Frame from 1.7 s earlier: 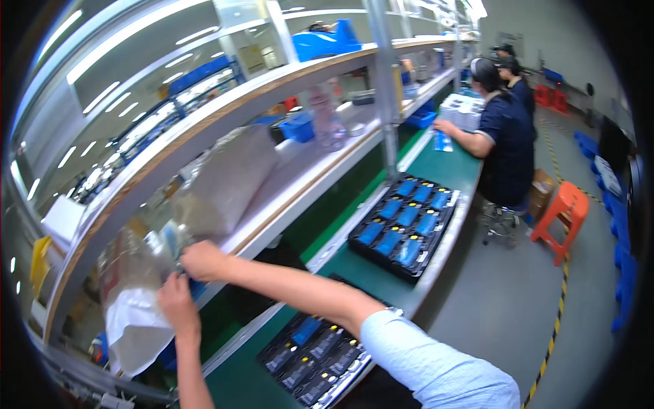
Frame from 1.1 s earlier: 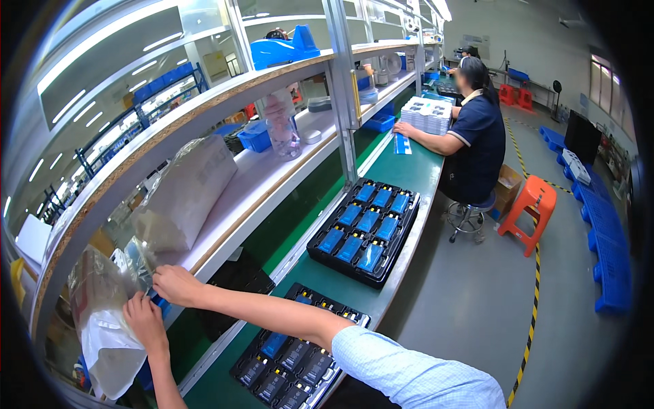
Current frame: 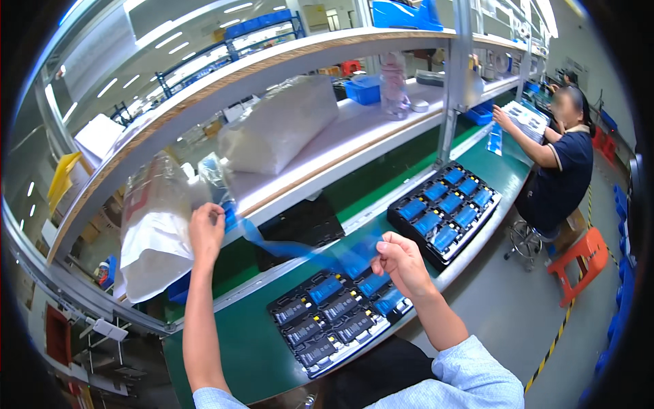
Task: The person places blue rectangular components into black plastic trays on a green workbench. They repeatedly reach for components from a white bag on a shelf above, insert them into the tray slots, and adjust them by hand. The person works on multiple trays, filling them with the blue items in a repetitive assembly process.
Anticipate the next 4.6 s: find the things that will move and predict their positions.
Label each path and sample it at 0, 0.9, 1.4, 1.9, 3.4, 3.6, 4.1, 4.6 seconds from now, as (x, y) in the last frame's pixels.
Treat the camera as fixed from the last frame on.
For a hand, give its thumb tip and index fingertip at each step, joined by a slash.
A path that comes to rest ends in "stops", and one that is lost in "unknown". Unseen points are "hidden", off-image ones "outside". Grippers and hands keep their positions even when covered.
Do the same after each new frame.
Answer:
clear backing strip for blue films: (301, 251) (390, 311) (378, 342) (363, 345) (332, 354) stops
blue protective film: hidden hidden hidden (424, 359) (348, 306) stops
left hand: (220, 217)/(219, 213) (378, 317)/(382, 313) (380, 362)/(381, 357) (397, 353)/(394, 348) (339, 341)/(332, 324) (338, 341)/(332, 325) (335, 339)/(330, 322) (335, 336)/(336, 319)
right hand: (381, 244)/(377, 250) (443, 293)/(422, 310) (414, 350)/(412, 352) (410, 354)/(397, 350) (359, 297)/(363, 300) stops

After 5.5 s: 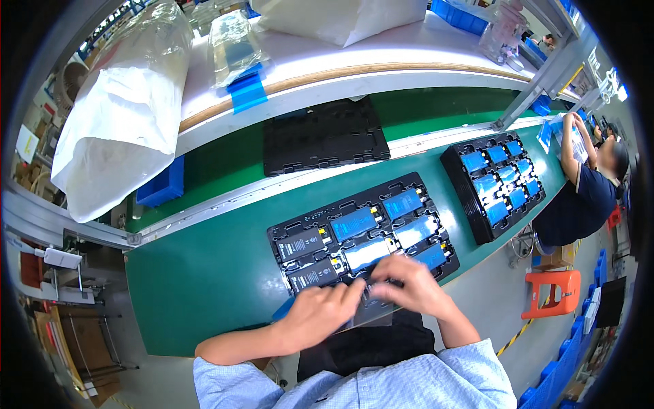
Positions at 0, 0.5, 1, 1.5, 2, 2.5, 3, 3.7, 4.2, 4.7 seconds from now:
clear backing strip for blue films: (337, 310) (350, 335) (349, 344) (340, 331) (319, 332) (322, 330) (325, 328) (348, 346) (363, 339) (360, 331)
blue protective film: hidden hidden (377, 339) (400, 311) (379, 286) (378, 286) (378, 285) (397, 286) stops
left hand: (349, 301)/(356, 282) (357, 338)/(361, 330) (363, 330)/(368, 314) (329, 321)/(322, 323) (351, 320)/(349, 307) (355, 314)/(355, 301) (352, 315)/(362, 293) (383, 349)/(387, 330) (365, 337)/(378, 328) (360, 328)/(367, 305)
right hand: (374, 295)/(376, 276) (396, 335)/(387, 342) (376, 334)/(376, 327) (417, 301)/(416, 303) (398, 276)/(398, 278) (396, 277)/(397, 277) (395, 276)/(396, 276) (380, 358)/(377, 350) (370, 345)/(360, 329) (374, 340)/(371, 328)

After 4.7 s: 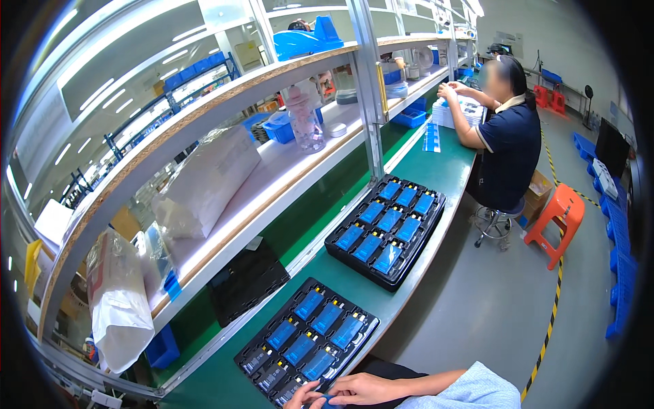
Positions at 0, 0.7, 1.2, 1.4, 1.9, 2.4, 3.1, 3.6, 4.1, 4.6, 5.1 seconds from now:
clear backing strip for blue films: (322, 402) outside (292, 397) (282, 387) (281, 391) (282, 391) (282, 391) outside (325, 406) outside outside
blue protective film: hidden (338, 335) (300, 340) (273, 355) (276, 357) (276, 357) (268, 357) stops
blue protective film: hidden hidden hidden hidden hidden hidden hidden hidden (330, 400) outside outside
left hand: (323, 400)/(317, 383) (274, 406)/(264, 401) (284, 392)/(273, 382) (273, 380)/(267, 373) (275, 381)/(265, 371) (275, 381)/(265, 370) (278, 387)/(271, 371) outside/(315, 408) (332, 404)/(327, 391) outside outside
right hand: (335, 404)/(332, 397) (351, 327)/(351, 330) (308, 328)/(313, 330) (279, 344)/(285, 344) (281, 347)/(287, 346) (280, 345)/(288, 345) (277, 353)/(280, 348) (332, 408)/outside (341, 399)/(346, 397) outside/(346, 407) (330, 401)/(328, 397)

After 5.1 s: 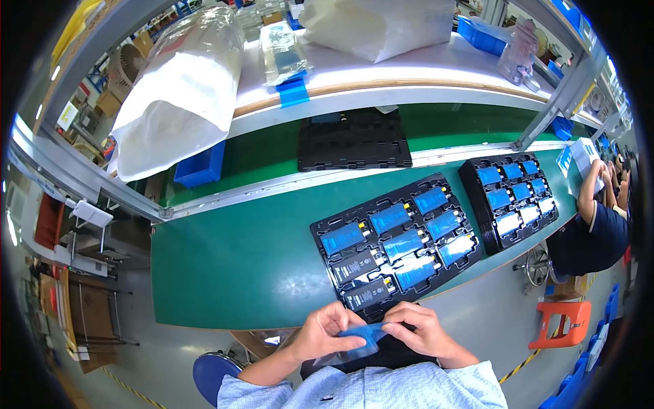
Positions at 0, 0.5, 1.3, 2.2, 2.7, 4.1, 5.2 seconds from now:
clear backing strip for blue films: (349, 346) (340, 339) (308, 338) hidden hidden (330, 355) hidden
blue protective film: (365, 334) (372, 319) (367, 266) (356, 269) (355, 268) stops
left hand: (358, 346)/(351, 325) (340, 341)/(335, 334) (330, 309)/(329, 299) (338, 296)/(333, 279) (335, 298)/(340, 276) (329, 348)/(328, 347) (338, 306)/(339, 292)
right hand: (385, 329)/(384, 324) (387, 311)/(388, 306) (386, 257)/(387, 261) (372, 261)/(376, 263) (372, 260)/(376, 262) (361, 354)/(365, 349) (424, 269)/(432, 273)

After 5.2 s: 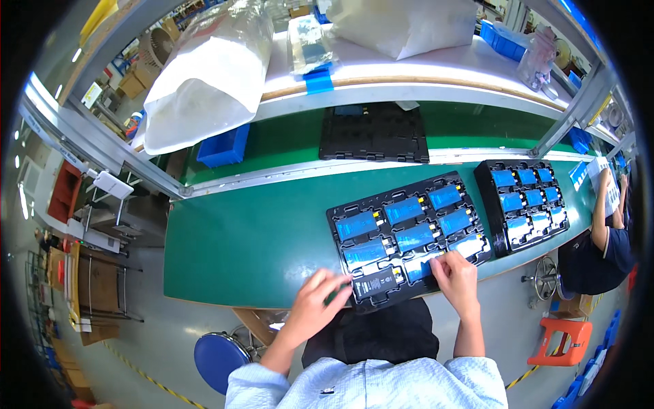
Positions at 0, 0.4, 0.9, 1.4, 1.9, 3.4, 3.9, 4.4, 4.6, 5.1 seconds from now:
blue protective film: (365, 254) (365, 254) (365, 254) (366, 249) (355, 251) (360, 257) (389, 242) (365, 249) stops
left hand: (346, 292)/(348, 277) (366, 260)/(360, 242) (360, 256)/(354, 242) (363, 249)/(359, 244) (362, 252)/(357, 247) (356, 265)/(352, 254) (354, 283)/(353, 265) stops
right hand: (433, 264)/(440, 268) (427, 252)/(433, 262) (422, 254)/(428, 263) (382, 252)/(387, 247) (368, 253)/(370, 248) (375, 253)/(371, 249) (407, 236)/(407, 238) (379, 239)/(376, 242) (379, 239)/(376, 242) (388, 239)/(386, 242)

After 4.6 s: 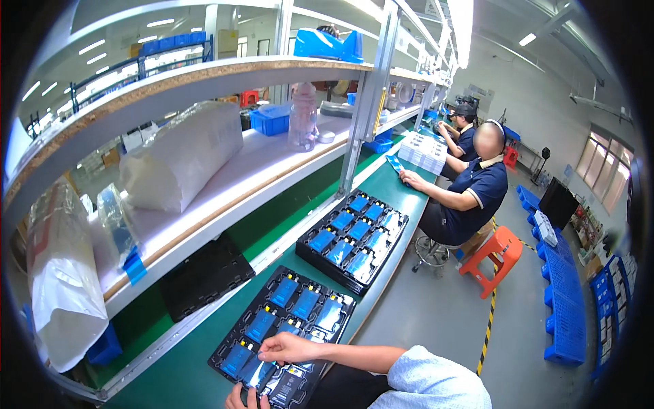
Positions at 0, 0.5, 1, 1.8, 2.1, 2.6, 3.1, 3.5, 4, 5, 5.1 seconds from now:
blue protective film: (257, 370) (261, 369) (269, 362) (271, 373) (272, 373) (269, 375) (263, 377) (262, 375) (256, 374) stops
left hand: (264, 397)/(254, 390) (269, 400)/(257, 391) outside (257, 404)/(246, 396) (262, 402)/(253, 393) (262, 402)/(251, 390) (261, 404)/(257, 388) (261, 406)/(256, 389) (248, 388)/(234, 377) (121, 270)/(120, 253) (120, 269)/(120, 255)
right hand: (260, 358)/(261, 360) (266, 353)/(267, 355) (274, 346)/(277, 348) (272, 361)/(277, 359) (274, 362)/(277, 359) (272, 363)/(275, 361) (270, 366)/(274, 363) (284, 331)/(295, 330) (279, 278)/(288, 277) (231, 288)/(239, 288) (230, 289)/(238, 288)

